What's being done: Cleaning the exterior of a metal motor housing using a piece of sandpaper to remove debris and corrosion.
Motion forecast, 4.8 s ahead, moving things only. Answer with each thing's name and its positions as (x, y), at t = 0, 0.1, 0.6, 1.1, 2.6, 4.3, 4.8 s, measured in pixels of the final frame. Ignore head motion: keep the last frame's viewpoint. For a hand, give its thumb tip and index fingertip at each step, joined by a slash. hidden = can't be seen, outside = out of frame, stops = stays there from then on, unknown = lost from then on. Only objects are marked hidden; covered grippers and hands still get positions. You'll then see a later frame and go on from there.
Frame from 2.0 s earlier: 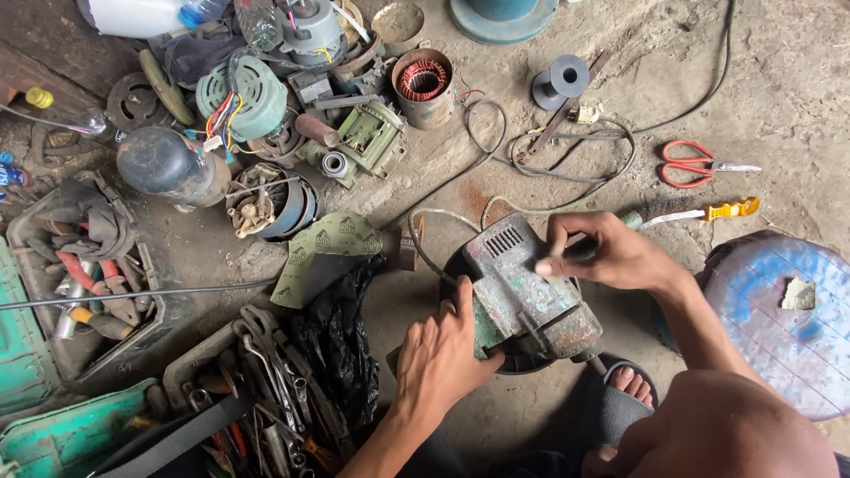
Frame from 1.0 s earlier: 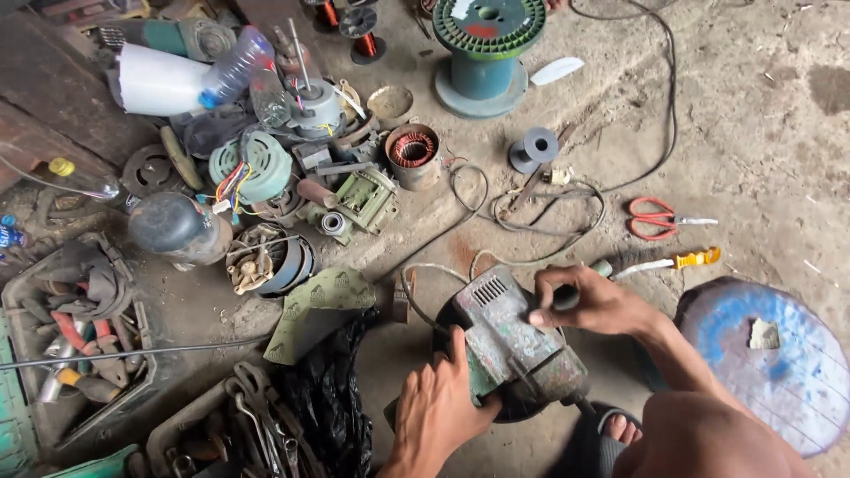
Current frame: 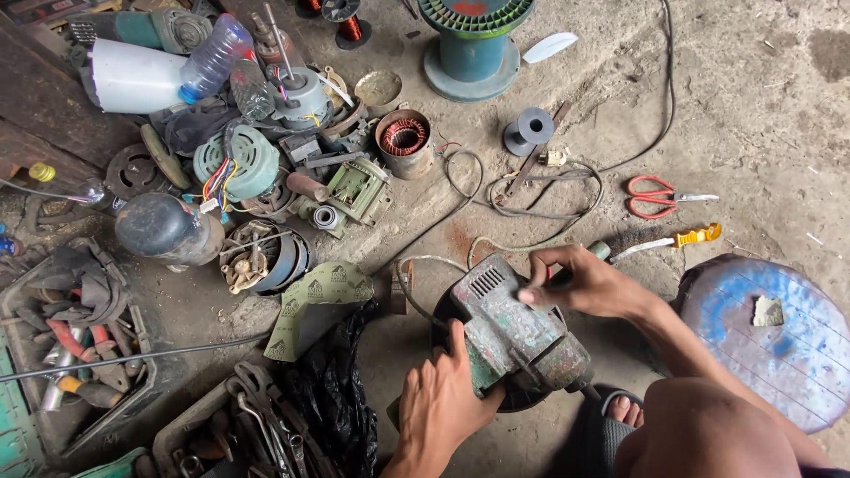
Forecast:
small piece of sandpaper: (529, 297) (538, 310) (521, 281) (519, 284) (526, 297) (486, 286) (491, 295)
left hand: (498, 386)/(447, 322) (500, 387)/(448, 323) (501, 381)/(447, 317) (502, 380)/(447, 316) (501, 386)/(449, 331) outside unknown
right hand: (524, 304)/(544, 298) (529, 313)/(546, 307) (516, 289)/(534, 285) (516, 296)/(534, 291) (527, 308)/(549, 298) (483, 288)/(506, 281) (489, 300)/(510, 290)

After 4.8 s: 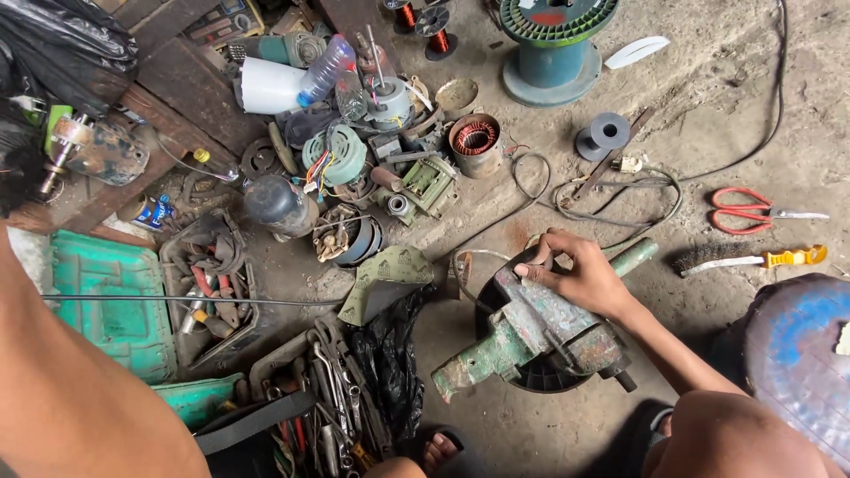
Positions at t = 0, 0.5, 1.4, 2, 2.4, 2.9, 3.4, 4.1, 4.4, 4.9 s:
small piece of sandpaper: (523, 271) (534, 276) (540, 282) (545, 288) (551, 290) (537, 265) (546, 290) (552, 300) (543, 293) (612, 255)
right hand: (521, 275)/(542, 268) (530, 282)/(549, 276) (531, 286)/(558, 284) (539, 291)/(566, 291) (543, 293)/(570, 296) (531, 268)/(550, 265) (540, 292)/(563, 292) (548, 305)/(570, 301) (537, 298)/(560, 298) (610, 247)/(628, 244)

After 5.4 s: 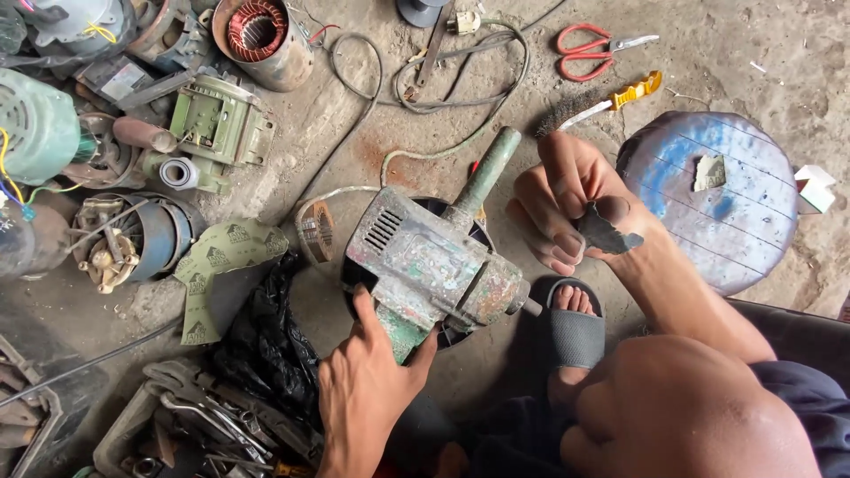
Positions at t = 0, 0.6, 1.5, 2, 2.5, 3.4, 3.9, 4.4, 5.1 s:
small piece of sandpaper: (604, 231) (466, 212) (457, 237) (441, 225) (429, 247) (414, 228) (465, 216) (443, 246) (436, 259)
left hand: (429, 331)/(350, 290) (432, 322)/(354, 279) (436, 325)/(365, 275) (436, 336)/(367, 278) (435, 331)/(367, 279) (433, 326)/(363, 284) (430, 320)/(358, 279) (429, 328)/(351, 289) (426, 325)/(347, 288)
right hand: (615, 206)/(581, 202) (468, 220)/(476, 210) (464, 238)/(461, 227) (441, 227)/(451, 217) (431, 250)/(450, 238) (414, 233)/(439, 219) (471, 213)/(476, 199) (439, 248)/(450, 238) (430, 264)/(457, 250)

